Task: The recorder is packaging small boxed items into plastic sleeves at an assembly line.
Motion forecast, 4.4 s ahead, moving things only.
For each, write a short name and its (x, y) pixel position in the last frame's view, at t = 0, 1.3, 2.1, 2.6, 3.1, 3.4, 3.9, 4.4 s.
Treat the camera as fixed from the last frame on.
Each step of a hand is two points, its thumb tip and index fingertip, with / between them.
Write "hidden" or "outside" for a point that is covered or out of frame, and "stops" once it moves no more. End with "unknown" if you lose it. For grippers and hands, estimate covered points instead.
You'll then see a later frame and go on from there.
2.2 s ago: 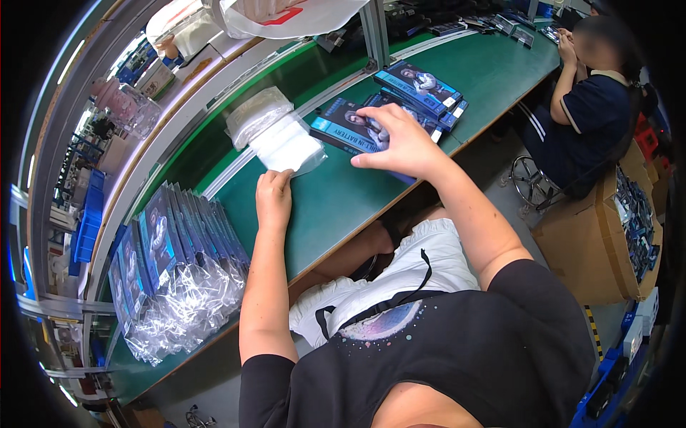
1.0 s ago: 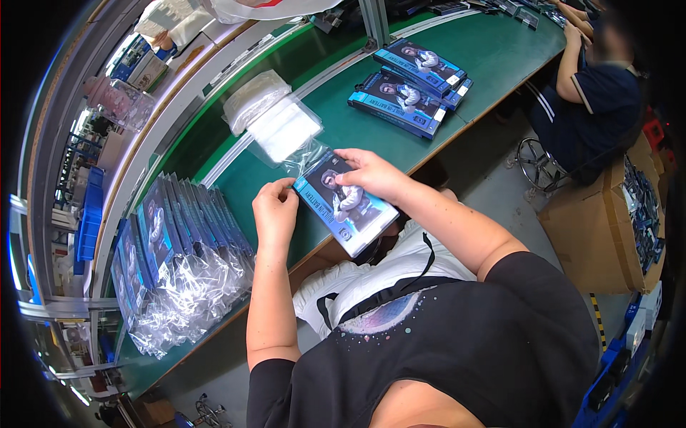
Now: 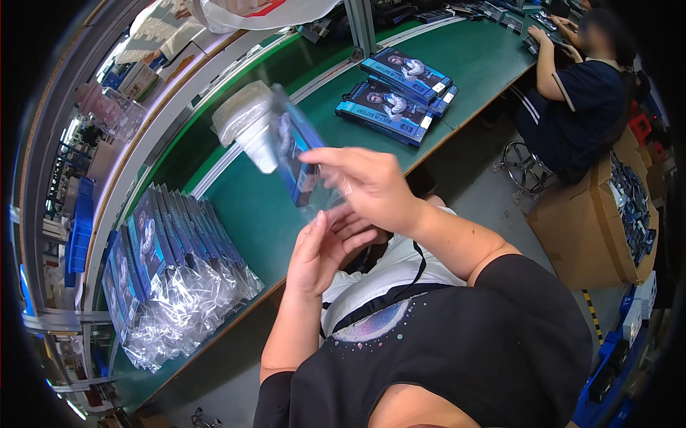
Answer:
blue battery box: (298, 150) (124, 278) stops
blue battery box: (386, 108) (386, 108) (386, 108) (386, 108) (364, 128) (355, 151) (317, 208) (328, 213)
clear plastic sleeve: (303, 160) (129, 295) stops
clear plastic sleeve: hidden hidden hidden hidden (272, 137) (271, 140) (271, 152) (267, 169)
pile of sleeved blue boxes: (177, 274) (177, 274) (159, 287) (160, 300) stops
left hand: (309, 211)/(339, 196) (276, 194)/(255, 177) (226, 213)/(205, 213) (232, 221)/(214, 214) (271, 171)/(273, 161) (272, 173)/(270, 166) (276, 194)/(278, 184) (271, 204)/(273, 199)
right hand: (334, 187)/(308, 154) (333, 222)/(324, 218) (338, 204)/(328, 205) (361, 119)/(361, 96) (367, 157)/(371, 109) (361, 140)/(351, 129) (312, 188)/(297, 180) (317, 197)/(302, 171)

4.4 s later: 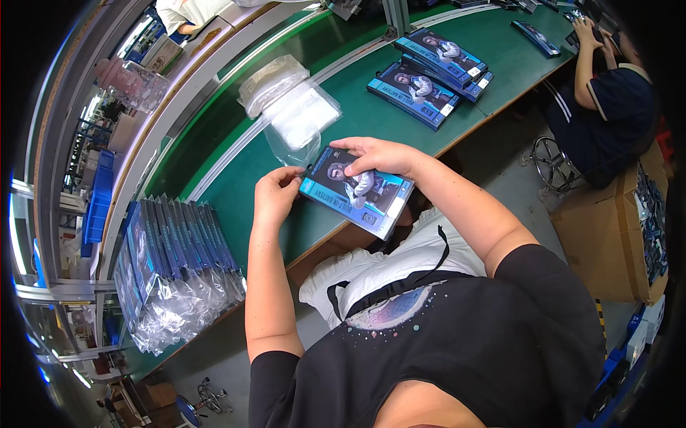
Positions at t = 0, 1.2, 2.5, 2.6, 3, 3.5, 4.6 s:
blue battery box: (356, 190) (357, 200) (417, 177) (373, 184) (238, 211) (237, 218) (237, 218)
blue battery box: (415, 93) (415, 93) (415, 93) (415, 93) (415, 93) (392, 132) (357, 174)
clear plastic sleeve: (295, 141) (304, 146) (392, 182) (368, 187) (240, 216) (241, 227) (241, 227)
clear plastic sleeve: hidden hidden hidden hidden hidden (298, 113) (307, 130)
left hand: (298, 178)/(300, 173) (297, 180)/(302, 173) (300, 197)/(357, 185) (284, 201)/(333, 189) (253, 239)/(236, 209) (296, 149)/(298, 140) (297, 165)/(301, 160)
right hand: (346, 173)/(332, 146) (348, 180)/(335, 160) (369, 169)/(353, 160) (334, 223)/(314, 209) (385, 113)/(395, 83) (382, 151)/(395, 107) (350, 154)/(336, 145)

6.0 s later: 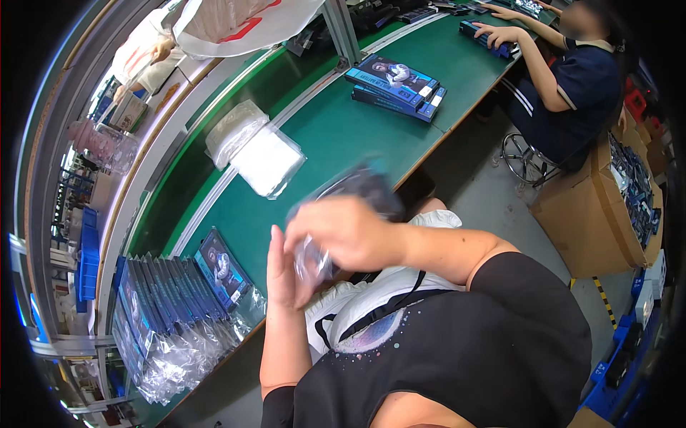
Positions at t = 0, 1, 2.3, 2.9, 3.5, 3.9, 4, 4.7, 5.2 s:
blue battery box: (348, 203) (214, 274) (214, 274) (214, 274) (214, 274) (214, 274) (214, 274) hidden hidden
blue battery box: (392, 78) (352, 140) (324, 217) (316, 221) (246, 197) (323, 225) (273, 229) (213, 274) (213, 274)
blue battery box: hidden hidden (364, 141) (364, 141) (364, 141) (364, 141) (364, 141) (335, 153) (325, 225)
clear plastic sleeve: (334, 216) (218, 286) (218, 286) (218, 286) (218, 286) (218, 286) (218, 286) hidden hidden
clear plastic sleeve: hidden (266, 163) (272, 178) (289, 193) (249, 202) (317, 231) (271, 238) (218, 286) (218, 286)
left hand: (274, 230)/(312, 224) (273, 200)/(272, 189) (266, 216)/(268, 208) (278, 220)/(275, 211) (278, 237)/(306, 218) (240, 267)/(269, 254) (238, 274)/(238, 250) (270, 194)/(269, 183) (270, 199)/(270, 194)
right hand: (319, 241)/(293, 234) (335, 153)/(359, 107) (309, 196)/(300, 177) (308, 197)/(316, 196) (294, 218)/(259, 170) (283, 304)/(249, 294) (284, 306)/(243, 282) (330, 164)/(336, 125) (314, 197)/(300, 200)

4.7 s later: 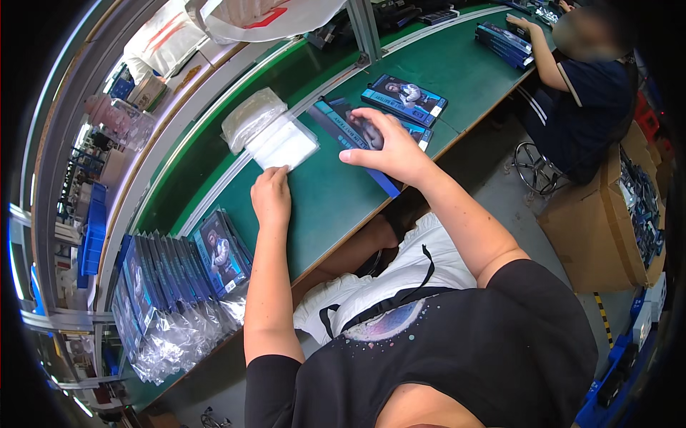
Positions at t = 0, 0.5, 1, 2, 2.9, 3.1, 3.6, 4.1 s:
blue battery box: (356, 141) (339, 211) (338, 208) (285, 215) (214, 242) (211, 247) stops
blue battery box: (416, 135) (416, 135) (416, 135) (416, 135) (416, 135) (373, 135) (368, 158) (323, 189)
clear plastic sleeve: (283, 144) (285, 148) (286, 163) (266, 207) (218, 250) (218, 261) stops
left hand: (286, 179)/(286, 168) (285, 183)/(286, 178) (280, 198)/(283, 193) (268, 215)/(278, 200) (242, 250)/(213, 238) (270, 203)/(256, 189) (288, 172)/(288, 166) (279, 185)/(280, 177)
right hand: (349, 153)/(358, 116) (331, 184)/(316, 186) (328, 186)/(317, 176) (331, 237)/(313, 174) (358, 153)/(370, 114) (365, 163)/(371, 121) (363, 128)/(351, 153) (317, 173)/(302, 167)

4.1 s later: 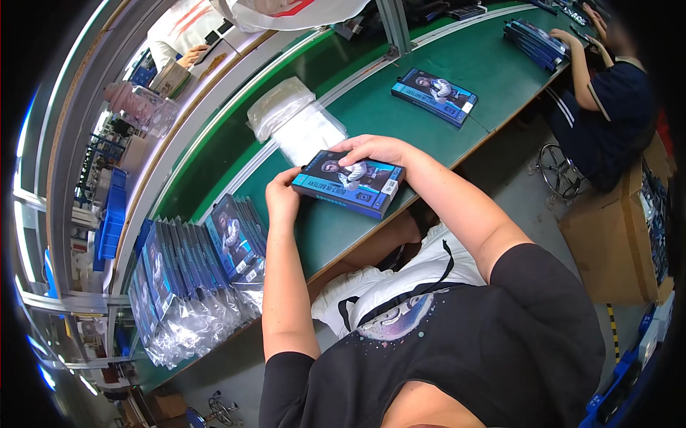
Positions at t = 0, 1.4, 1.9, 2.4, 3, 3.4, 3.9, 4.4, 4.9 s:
blue battery box: (349, 182) (366, 208) (321, 150) (339, 190) (227, 231) stops
blue battery box: (435, 95) (435, 95) (435, 95) (435, 95) (411, 129) (393, 150) (358, 196) (360, 190) (366, 205)
clear plastic sleeve: (310, 139) (333, 174) (323, 158) (334, 195) (234, 246) stops
clear plastic sleeve: hidden hidden hidden hidden (313, 134) (308, 137) (309, 139) (310, 143) (321, 149)
left hand: (303, 176)/(304, 168) (319, 200)/(317, 190) (334, 199)/(349, 181) (289, 205)/(298, 190) (297, 190)/(295, 178) (308, 167)/(307, 159) (314, 172)/(314, 163) (301, 181)/(303, 175) (317, 193)/(325, 177)
right hand: (343, 165)/(328, 159) (358, 185)/(370, 183) (357, 192)/(339, 131) (328, 247)/(308, 211) (394, 151)/(403, 102) (380, 168)/(388, 122) (351, 173)/(337, 166) (349, 171)/(336, 164) (357, 180)/(353, 164)

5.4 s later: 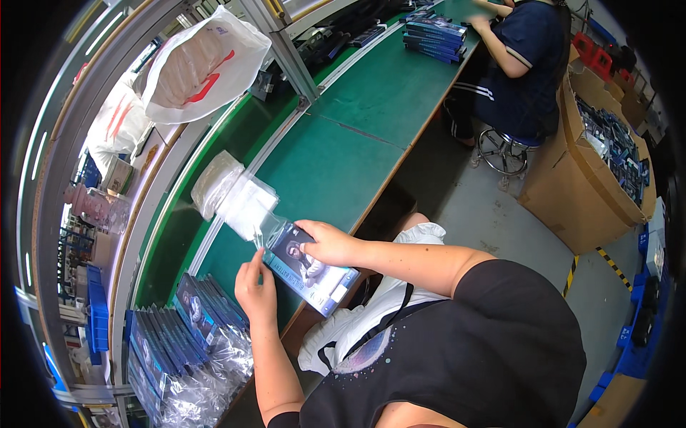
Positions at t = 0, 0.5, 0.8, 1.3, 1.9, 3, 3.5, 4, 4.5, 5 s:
blue battery box: (311, 267) (307, 278) (268, 275) (321, 244) (199, 304) (197, 313) stops
clear plastic sleeve: (255, 217) (250, 254) (249, 268) (316, 249) (205, 312) (209, 325) stops
stack of blue battery boxes: (434, 39) (434, 39) (434, 39) (434, 39) (434, 39) (422, 40) (342, 104) (321, 147) stops
left hand: (262, 268)/(261, 252) (269, 273)/(266, 261) (245, 270)/(252, 255) (261, 267)/(292, 259) (225, 302)/(194, 294) (376, 223)/(342, 188) (379, 205)/(346, 179) (267, 225)/(261, 211) (231, 249)/(220, 241) (255, 232)/(253, 225)
right hand: (303, 246)/(297, 229) (296, 267)/(300, 263) (316, 294)/(281, 243) (292, 298)/(279, 293) (337, 186)/(330, 175) (445, 29)/(441, 35) (371, 77)/(364, 85) (350, 103)/(375, 83) (304, 142)/(312, 90) (301, 153)/(304, 106)

